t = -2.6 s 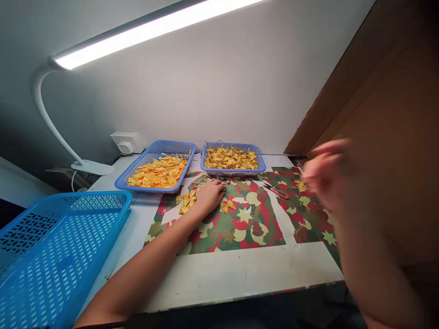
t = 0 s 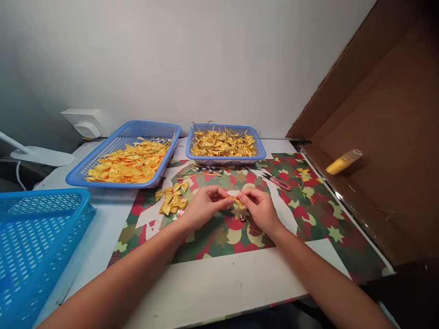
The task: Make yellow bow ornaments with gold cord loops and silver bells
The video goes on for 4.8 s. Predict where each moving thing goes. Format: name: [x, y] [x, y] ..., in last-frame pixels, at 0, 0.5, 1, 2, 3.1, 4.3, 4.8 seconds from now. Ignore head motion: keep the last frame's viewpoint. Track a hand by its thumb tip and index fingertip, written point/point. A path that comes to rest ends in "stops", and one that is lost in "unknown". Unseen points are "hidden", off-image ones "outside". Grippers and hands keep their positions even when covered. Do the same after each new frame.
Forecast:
yellow satin bow: [238, 205] [235, 199] [234, 200] [235, 202] [235, 202] [233, 204] [231, 198]
left hand: [237, 201]/[229, 202] [237, 201]/[227, 202] [235, 201]/[226, 204] [233, 204]/[225, 206] [231, 205]/[226, 208] [227, 207]/[227, 210] [227, 202]/[226, 205]
right hand: [238, 194]/[237, 202] [242, 201]/[247, 212] [241, 205]/[247, 214] [241, 206]/[246, 214] [240, 205]/[246, 215] [238, 205]/[244, 214] [238, 200]/[241, 212]

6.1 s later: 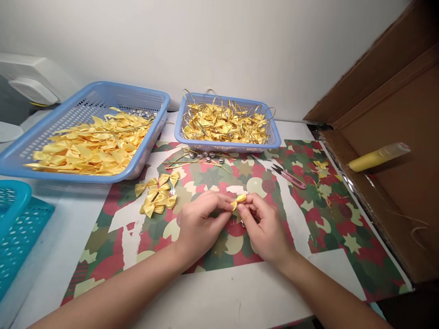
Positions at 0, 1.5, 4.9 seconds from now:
needle with yellow thread: hidden [323, 200] [259, 188]

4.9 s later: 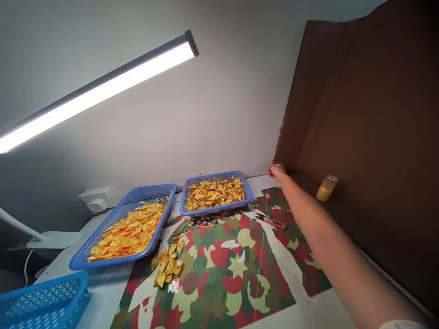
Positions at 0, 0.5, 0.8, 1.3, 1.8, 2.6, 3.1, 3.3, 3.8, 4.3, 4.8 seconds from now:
yellow satin bow: hidden hidden hidden hidden [231, 283] [247, 290] [241, 285] [243, 286] [247, 289] [252, 291] [244, 300]
needle with yellow thread: [262, 239] [259, 243] [259, 241] [258, 235] [244, 234] [251, 245] [247, 234] [249, 230] hidden hidden hidden
right hand: [266, 163]/[267, 165] [256, 166]/[257, 167] unknown

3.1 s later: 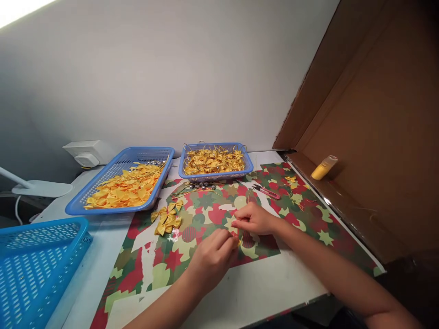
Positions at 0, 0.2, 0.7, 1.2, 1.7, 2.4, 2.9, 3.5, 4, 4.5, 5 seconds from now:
yellow satin bow: [235, 238] [236, 239] [239, 241] [243, 243] [236, 249] stops
gold cord piece: hidden hidden hidden hidden hidden [218, 220] [224, 221] [226, 231] [227, 233] [229, 241] [230, 243]
left hand: [231, 241]/[238, 246] [233, 247]/[236, 258] [249, 257]/[241, 251] [244, 256]/[241, 259] [235, 244]/[234, 247] [208, 218]/[209, 225] [216, 215]/[215, 232] [222, 222]/[224, 222] [225, 230]/[230, 228] stops
right hand: [231, 223]/[250, 222] [230, 225]/[247, 225] [222, 166]/[221, 165] [208, 196]/[208, 193] [206, 194]/[209, 191] [229, 219]/[229, 217] [238, 218]/[234, 222] [233, 223]/[236, 225] [231, 223]/[237, 223] [233, 230]/[230, 226] [236, 228]/[232, 234]

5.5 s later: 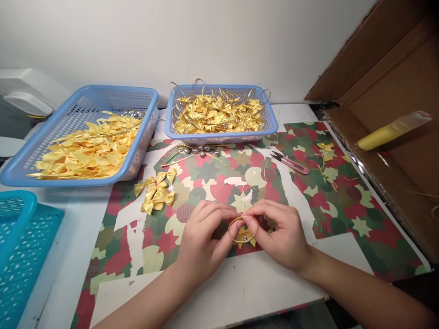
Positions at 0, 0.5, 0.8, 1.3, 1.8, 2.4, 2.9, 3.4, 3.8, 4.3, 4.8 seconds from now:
yellow satin bow: [245, 238] [245, 238] [245, 235] [242, 219] [240, 216] [239, 215] [240, 217] [240, 219] [236, 216] [224, 208] [222, 206]
small silver bell: [246, 239] [246, 239] [243, 229] [239, 215] [238, 211] [236, 211] [235, 211] [234, 210] [233, 209] hidden hidden
gold cord piece: [243, 238] [242, 238] [247, 228] [246, 235] [246, 231] [241, 232] [238, 221] [238, 226] [239, 225] [228, 218] [227, 210]
needle with yellow thread: [264, 173] [264, 173] [264, 173] [264, 173] [264, 173] [264, 173] [264, 173] [259, 193] [253, 214] [252, 218] [240, 218]
left hand: [240, 221]/[242, 221] [237, 222]/[240, 226] [239, 234]/[239, 228] [233, 225]/[234, 229] [242, 222]/[236, 222] [242, 219]/[239, 224] [233, 223]/[235, 230] [229, 228]/[236, 234] [227, 220]/[232, 226] [221, 211]/[222, 218] [218, 209]/[218, 214]
right hand: [248, 216]/[244, 224] [248, 219]/[245, 227] [256, 214]/[254, 223] [252, 228]/[247, 233] [251, 218]/[246, 225] [249, 216]/[248, 225] [250, 216]/[243, 214] [244, 214]/[244, 224] [263, 229]/[265, 243] [270, 218]/[278, 240] [233, 241]/[229, 222]

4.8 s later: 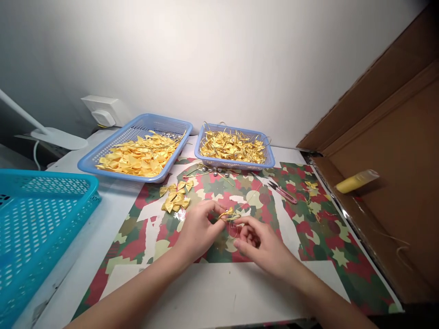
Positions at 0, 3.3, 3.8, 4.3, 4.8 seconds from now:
yellow satin bow: [228, 214] [187, 211] outside outside [230, 208]
small silver bell: hidden hidden outside [212, 265] [230, 215]
gold cord piece: [231, 218] [167, 192] outside outside [216, 205]
needle with yellow thread: [240, 228] [277, 236] [275, 286] [277, 252] [251, 203]
left hand: [224, 216]/[224, 220] [178, 212]/[179, 208] outside outside [229, 208]/[222, 214]
right hand: [233, 244]/[231, 230] [326, 233]/[338, 249] unknown

